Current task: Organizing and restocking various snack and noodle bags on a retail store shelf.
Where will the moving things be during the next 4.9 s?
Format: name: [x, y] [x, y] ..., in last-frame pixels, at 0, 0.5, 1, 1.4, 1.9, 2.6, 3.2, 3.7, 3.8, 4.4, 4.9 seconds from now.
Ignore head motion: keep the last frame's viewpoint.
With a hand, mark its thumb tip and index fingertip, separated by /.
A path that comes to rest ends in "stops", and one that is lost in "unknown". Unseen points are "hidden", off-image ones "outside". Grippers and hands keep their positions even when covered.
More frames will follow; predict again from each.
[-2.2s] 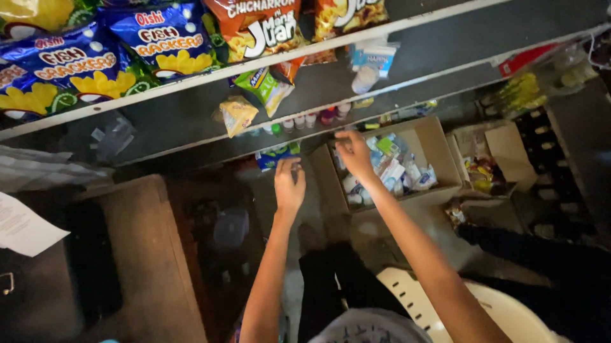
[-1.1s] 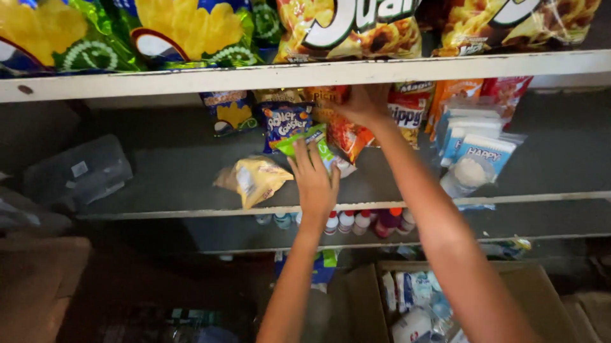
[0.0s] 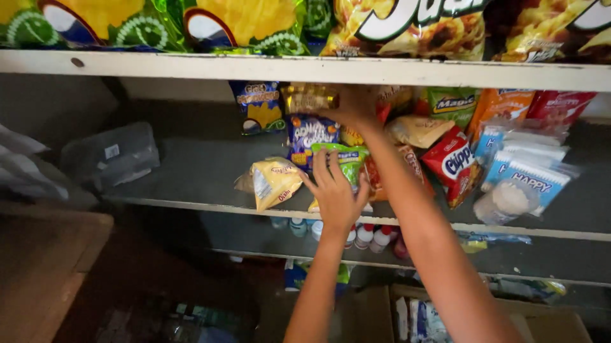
green Magic chips bag: [342, 167] [328, 177] [302, 171] [321, 166] stops
pale yellow Oishi snack bag: [273, 182] [263, 183] [245, 187] [268, 177] stops
gold and cream snack bag pair: [310, 99] [319, 122] [389, 139] [438, 168] outside hidden outside outside outside outside outside
red Spicy Seafood Curls bag: [380, 107] [396, 129] [399, 147] [402, 166] [408, 199] [392, 191] stops
left hand: [361, 174]/[333, 152] [345, 196]/[292, 167] [314, 196]/[263, 170] [384, 207]/[320, 142] [482, 295]/[463, 136] outside outside [601, 49]/outside [599, 45]/outside outside [466, 176]/[480, 160]
right hand: [317, 116]/[333, 83] [333, 127]/[341, 103] [397, 132]/[413, 108] [422, 159]/[430, 135] [564, 221]/[550, 188] outside outside [578, 2]/outside [577, 12]/outside outside [493, 163]/[510, 166]

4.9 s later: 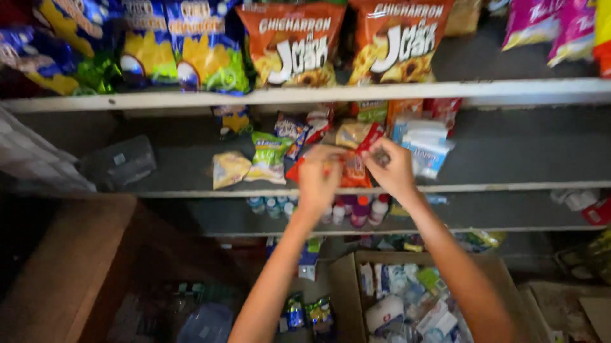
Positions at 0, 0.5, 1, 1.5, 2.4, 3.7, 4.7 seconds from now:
orange Oishi prawn crackers bag: [353, 171] [330, 170] [322, 164] [345, 159] [502, 147] outside outside
red Spicy Seafood Curls bag: [297, 171] [298, 167] [296, 160] [289, 165] [500, 87] outside outside
left hand: [335, 163]/[342, 154] [303, 196]/[283, 170] [285, 163]/[283, 163] [287, 169]/[273, 161] [493, 176]/[484, 116] [444, 44]/outside [459, 47]/[454, 1]
right hand: [364, 154]/[373, 156] [343, 179]/[351, 163] [314, 179]/[329, 152] [363, 155]/[366, 145] [487, 175]/[499, 115] [469, 18]/[485, 2] [511, 8]/outside

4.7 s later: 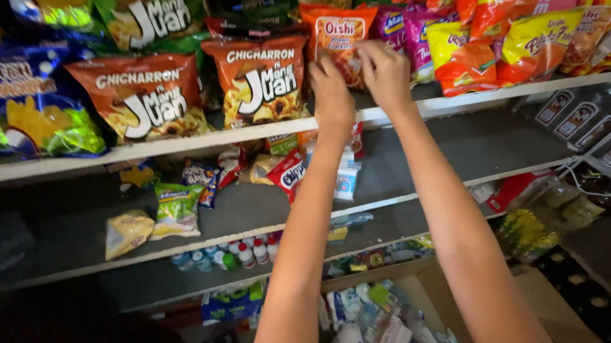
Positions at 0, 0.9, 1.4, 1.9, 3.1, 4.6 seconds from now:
pale yellow Oishi snack bag: [128, 232] [128, 232] [128, 232] [121, 226] [165, 221] [165, 221]
orange Oishi prawn crackers bag: [338, 40] outside stops
blue Oishi Fish Crackers bag: [136, 175] [136, 175] [136, 175] [135, 168] [245, 166] [362, 48]
left hand: [337, 85]/[320, 48] [200, 227]/[190, 218] [165, 195]/[123, 189] [183, 195]/[163, 195] [217, 210]/[168, 192] [340, 82]/[300, 29]
right hand: [363, 51]/[360, 45] [344, 140]/[345, 141] [169, 196]/[168, 155] [134, 171]/[141, 138] [241, 177]/[262, 135] [366, 72]/[382, 29]

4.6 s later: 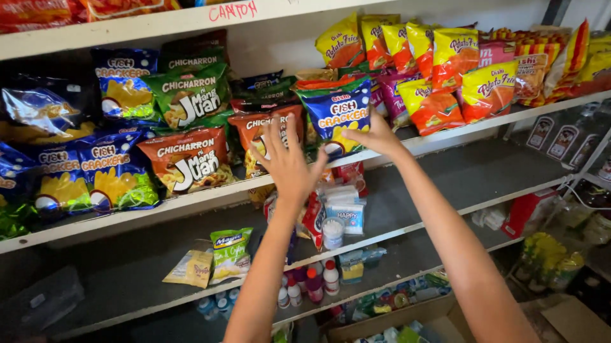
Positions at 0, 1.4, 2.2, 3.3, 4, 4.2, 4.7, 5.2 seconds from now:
red Chippy bag: [314, 219] [314, 219] [314, 219] [317, 220] [304, 212] [302, 212] [305, 217] [274, 226]
red and white snack bag: [270, 207] [270, 207] [270, 207] [270, 207] [272, 206] [271, 207] [275, 198] [262, 236]
left hand: [321, 145]/[288, 115] [298, 140]/[273, 118] [279, 178]/[255, 145] [280, 244]/[273, 237] [271, 221]/[266, 215] [272, 219]/[259, 211] [269, 214]/[262, 211] [256, 246]/[264, 235]
right hand: [343, 134]/[350, 103] [314, 114]/[318, 87] [333, 130]/[333, 108] [326, 225]/[318, 204] [308, 228]/[313, 216] [307, 228]/[311, 214] [311, 223]/[313, 215] [278, 245]/[287, 228]

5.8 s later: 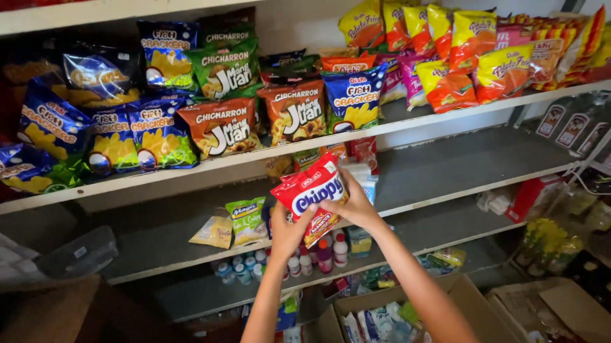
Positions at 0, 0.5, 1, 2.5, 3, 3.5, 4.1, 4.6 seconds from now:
red Chippy bag: [313, 198] [329, 181] [310, 124] [292, 65] [288, 23] hidden hidden hidden
tan snack bag: [309, 181] [309, 181] [309, 181] [309, 181] [309, 181] [309, 181] [293, 181] [301, 195]
left hand: [314, 207]/[298, 193] [332, 189]/[310, 166] [306, 128]/[300, 123] [291, 69]/[289, 53] [289, 59]/[291, 53] [287, 170]/[294, 167] [276, 189]/[275, 182] [283, 179]/[271, 165]
right hand: [320, 206]/[328, 168] [339, 193]/[342, 173] [330, 133]/[327, 123] [303, 50]/[307, 50] [310, 41]/[308, 30] [310, 158]/[306, 153] [296, 190]/[294, 175] [284, 170]/[292, 156]

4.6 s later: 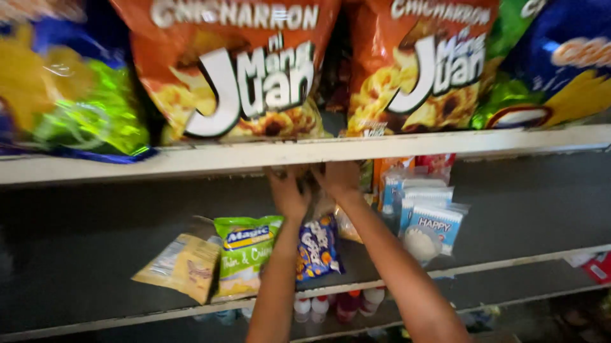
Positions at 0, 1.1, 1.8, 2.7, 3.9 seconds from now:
yellow-orange Potato Fries bag: hidden hidden [281, 203] [273, 183] outside
green Magic chips bag: hidden [358, 172] [340, 219] [363, 215] [388, 214]
left hand: [308, 182]/[291, 156] [290, 159]/[282, 144] [246, 242]/[204, 224] [253, 244]/[228, 232] outside
right hand: [311, 167]/[327, 145] [318, 156]/[318, 145] [314, 227]/[293, 223] [295, 197]/[296, 187] outside

